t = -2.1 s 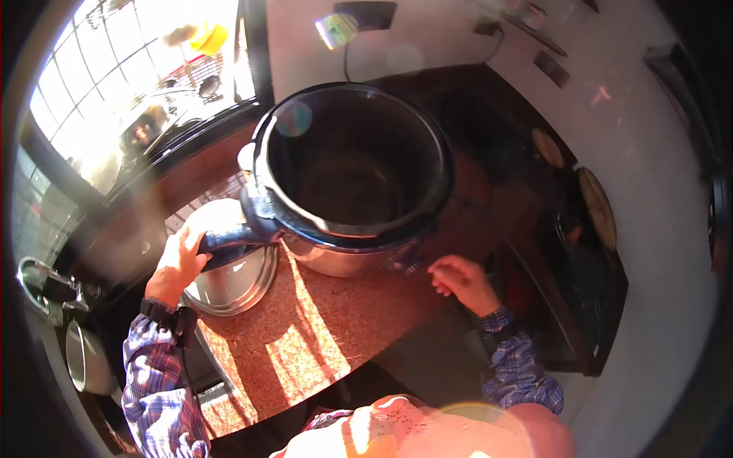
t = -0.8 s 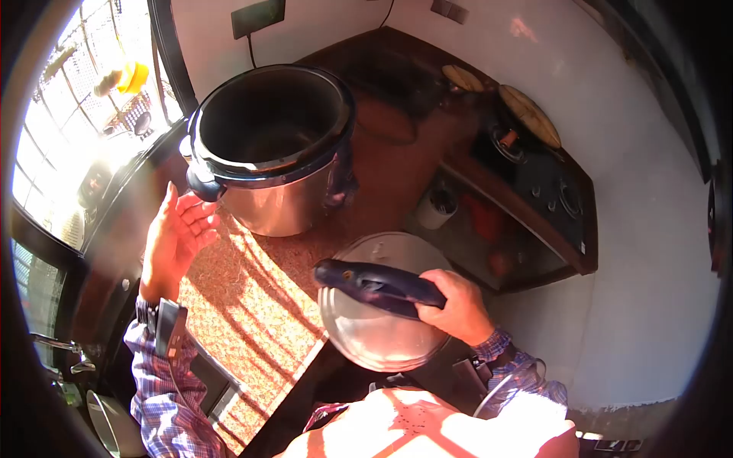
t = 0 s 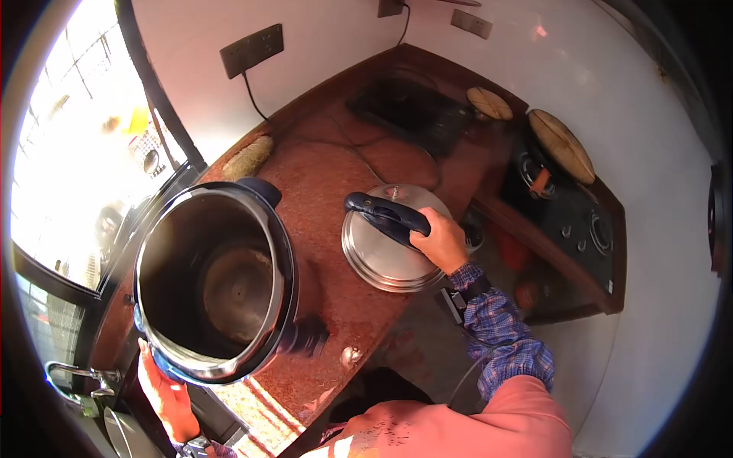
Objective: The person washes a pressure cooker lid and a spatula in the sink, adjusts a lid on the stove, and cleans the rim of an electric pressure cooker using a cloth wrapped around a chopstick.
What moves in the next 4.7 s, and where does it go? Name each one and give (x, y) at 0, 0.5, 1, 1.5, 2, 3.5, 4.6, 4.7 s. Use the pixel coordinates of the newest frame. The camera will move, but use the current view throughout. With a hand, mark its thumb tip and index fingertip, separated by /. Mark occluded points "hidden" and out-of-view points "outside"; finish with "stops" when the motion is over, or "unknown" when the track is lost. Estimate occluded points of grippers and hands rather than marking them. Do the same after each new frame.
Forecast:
electric pressure cooker: (220, 281) (211, 312) (224, 299) (197, 328) (179, 358) (183, 374) (228, 293) (237, 280)
steel cooker lid with dark handle: (395, 237) (348, 225) (307, 300) hidden hidden hidden hidden hidden
left hand: (145, 357)/(145, 333) (145, 387)/(143, 365) (133, 377)/(147, 372) (151, 418)/(155, 420) (184, 419)/(185, 418) (194, 427)/(192, 418) (164, 416)/(170, 401) (167, 409)/(171, 390)
right hand: (416, 230)/(420, 215) (369, 214)/(372, 197) (221, 207)/(221, 215) (118, 288)/(127, 263) (82, 385)/(80, 357) (91, 406)/(90, 381) (167, 224)/(168, 218) (194, 207)/(194, 205)

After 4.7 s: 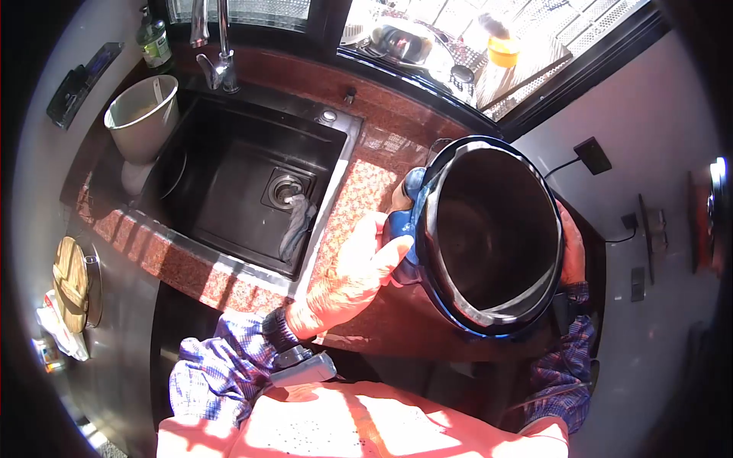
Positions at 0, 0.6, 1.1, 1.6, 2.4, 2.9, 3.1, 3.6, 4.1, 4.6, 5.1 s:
electric pressure cooker: (483, 238) (505, 231) stops
small clear plastic condensation cup: (410, 185) (410, 185) (479, 188) (348, 169) (190, 111) (214, 97) (221, 101) (213, 110) (217, 106) (217, 107) (212, 110)
left hand: (405, 242)/(406, 229) (461, 237)/(466, 231) (472, 205)/(477, 176) (349, 183)/(357, 156) (193, 123)/(196, 109) (219, 108)/(222, 92) (226, 115)/(230, 99) (219, 119)/(223, 102) (222, 119)/(226, 102) (224, 115)/(226, 101) (215, 93)/(223, 110)
right hand: (568, 213)/(553, 200) (584, 226)/(576, 224) (534, 303)/(540, 282) (401, 329)/(399, 319) (214, 67)/(204, 52) (243, 93)/(242, 87) (244, 110)/(243, 103) (222, 120)/(223, 111) (231, 118)/(231, 107) (232, 120)/(233, 111) (219, 114)/(225, 111)

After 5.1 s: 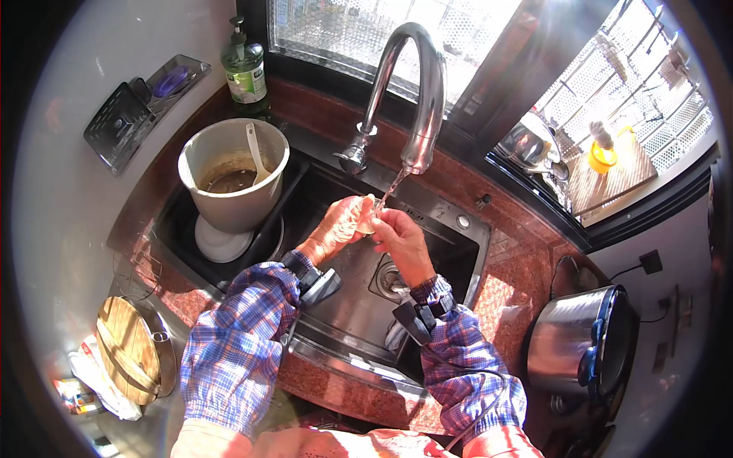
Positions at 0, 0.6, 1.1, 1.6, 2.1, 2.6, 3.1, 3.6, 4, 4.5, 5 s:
small clear plastic condensation cup: (369, 220) (372, 209) (362, 208) (362, 207) (374, 202) (376, 211) (371, 201) (385, 217) (382, 204) hidden hidden
left hand: (370, 195)/(373, 214) (376, 216)/(379, 216) (349, 188)/(349, 208) (347, 195)/(353, 212) (358, 203)/(360, 208) (370, 212)/(367, 213) (378, 217)/(373, 206) (388, 198)/(390, 200) (386, 198)/(388, 213) (400, 272)/(406, 260) (350, 299)/(361, 281)
right hand: (373, 223)/(373, 215) (380, 213)/(376, 209) (371, 208)/(370, 207) (368, 220)/(372, 215) (371, 209)/(382, 213) (388, 204)/(383, 203) (369, 211)/(371, 201) (389, 241)/(400, 222) (393, 300)/(396, 282) (485, 343)/(486, 334) (493, 359)/(494, 351)

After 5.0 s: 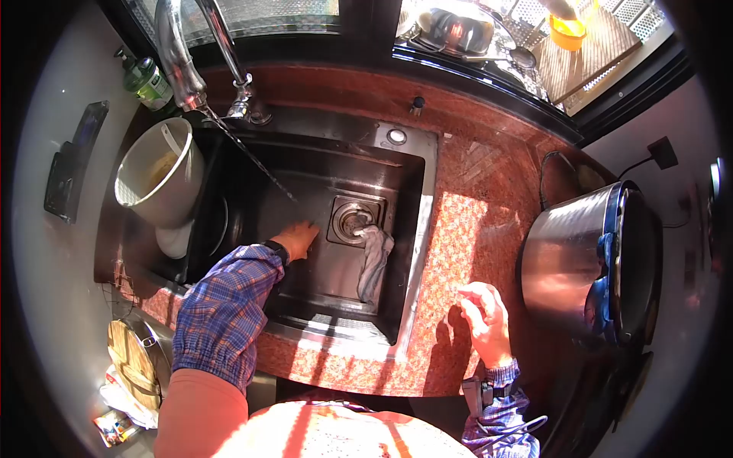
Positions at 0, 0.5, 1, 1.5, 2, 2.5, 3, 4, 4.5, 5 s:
shallow steel bowl: (215, 226) (215, 226) (215, 226) (236, 208) (278, 204) (284, 206) stops
light grey dishcloth: (373, 260) (373, 260) (373, 260) (373, 260) (374, 278) (332, 211) (311, 222) (307, 258) (353, 233) (348, 251)
left hand: (305, 257)/(314, 234) (328, 227)/(330, 213) (323, 224)/(322, 214) (278, 217)/(274, 210) (310, 227)/(310, 230) (286, 197)/(333, 216) (278, 205)/(318, 208) (336, 280)/(334, 273) (358, 266)/(356, 251) (318, 256)/(315, 242)
right hand: (466, 303)/(464, 293) (443, 285)/(441, 273) (432, 290)/(430, 277) (365, 218)/(359, 205) (364, 229)/(364, 227) (328, 211)/(337, 210) (306, 184)/(284, 189) (285, 222)/(283, 219) (358, 203)/(346, 205) (369, 264)/(367, 249)

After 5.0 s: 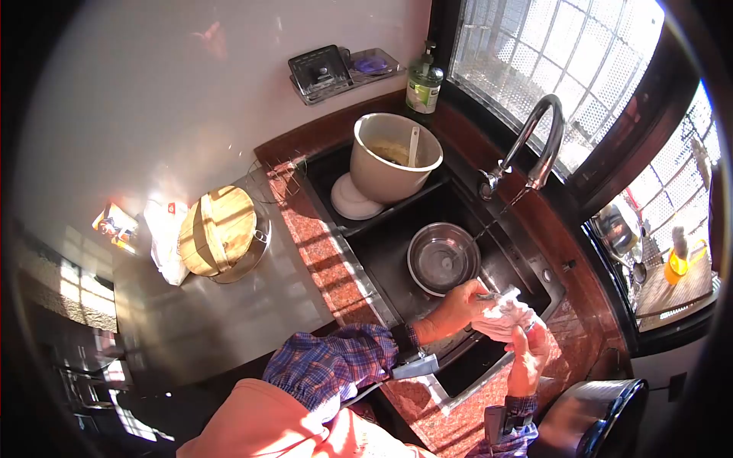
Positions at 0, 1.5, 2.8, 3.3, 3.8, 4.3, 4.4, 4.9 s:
light grey dishcloth: (503, 317) (571, 410) (623, 426) (530, 456) (436, 341) (314, 224) (309, 218) (301, 210)
left hand: (494, 307)/(492, 298) (567, 414)/(584, 381) (607, 433)/(619, 431) (567, 451)/(564, 446) (427, 350)/(442, 339) (327, 195)/(345, 193) (320, 179)/(337, 177) (313, 140)/(328, 141)
right hand: (520, 330)/(522, 322) (524, 431)/(532, 426) outside (546, 457)/(568, 441) (489, 342)/(503, 319) outside unknown

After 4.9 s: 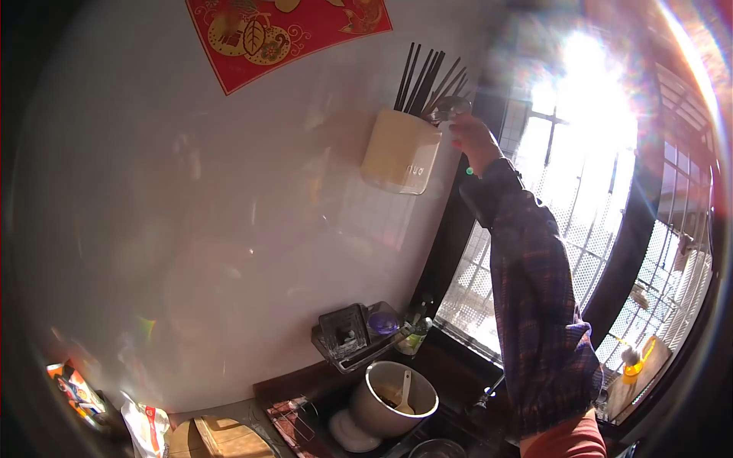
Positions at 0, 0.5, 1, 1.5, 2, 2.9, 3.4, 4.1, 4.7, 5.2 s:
brown wooden chopstick: hidden hidden (468, 94) (547, 383) hidden hidden hidden hidden hidden hidden
left hand: (386, 422)/(392, 419) (384, 421)/(390, 417) (382, 432)/(389, 429) outside unknown
right hand: (453, 121)/(447, 110) (467, 101)/(460, 100) (481, 53)/(485, 54) (606, 304)/(588, 298) unknown

